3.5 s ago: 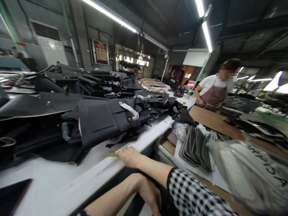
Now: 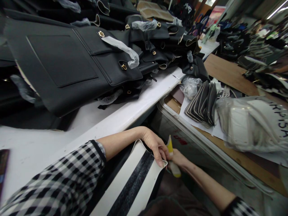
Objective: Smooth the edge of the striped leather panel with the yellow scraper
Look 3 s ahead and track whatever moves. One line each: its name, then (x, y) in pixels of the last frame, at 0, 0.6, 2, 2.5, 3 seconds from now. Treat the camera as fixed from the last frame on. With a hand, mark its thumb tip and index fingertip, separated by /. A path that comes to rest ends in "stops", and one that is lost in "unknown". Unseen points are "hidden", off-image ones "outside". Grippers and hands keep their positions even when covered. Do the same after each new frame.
yellow scraper: (172, 159) (178, 172) hidden hidden (161, 184)
black-and-white striped leather panel: (134, 183) (135, 181) (143, 150) (143, 149) (124, 205)
left hand: (161, 169)/(171, 165) (163, 169)/(169, 165) (156, 166)/(165, 163) (159, 165)/(163, 161) (154, 137)/(152, 134)
right hand: (164, 155)/(165, 156) (172, 167)/(171, 168) unknown

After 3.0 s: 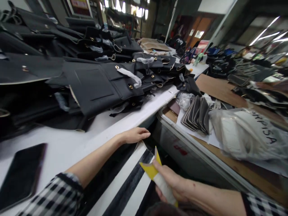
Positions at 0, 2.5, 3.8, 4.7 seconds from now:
yellow scraper: (158, 176) (146, 136) (143, 138) (145, 139)
black-and-white striped leather panel: (128, 187) (131, 183) (138, 173) (139, 171)
left hand: (151, 136)/(150, 136) (139, 145)/(139, 154) (139, 146)/(137, 148) (139, 146)/(134, 153)
right hand: (154, 160)/(153, 186) (146, 137)/(150, 145) (131, 138)/(138, 133) (132, 139)/(139, 134)

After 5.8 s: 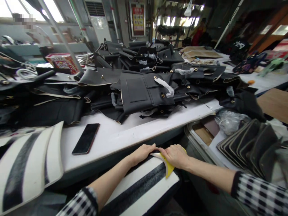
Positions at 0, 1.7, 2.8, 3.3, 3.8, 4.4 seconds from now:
yellow scraper: (169, 162) (163, 145) (96, 184) (91, 190) stops
black-and-white striped leather panel: (142, 187) (147, 183) (123, 201) hidden hidden (108, 210)
left hand: (157, 146)/(160, 153) (171, 163)/(167, 161) (94, 194)/(110, 195) unknown
right hand: (160, 149)/(166, 157) (157, 154)/(159, 151) (78, 185)/(97, 176) (67, 206)/(88, 187) stops

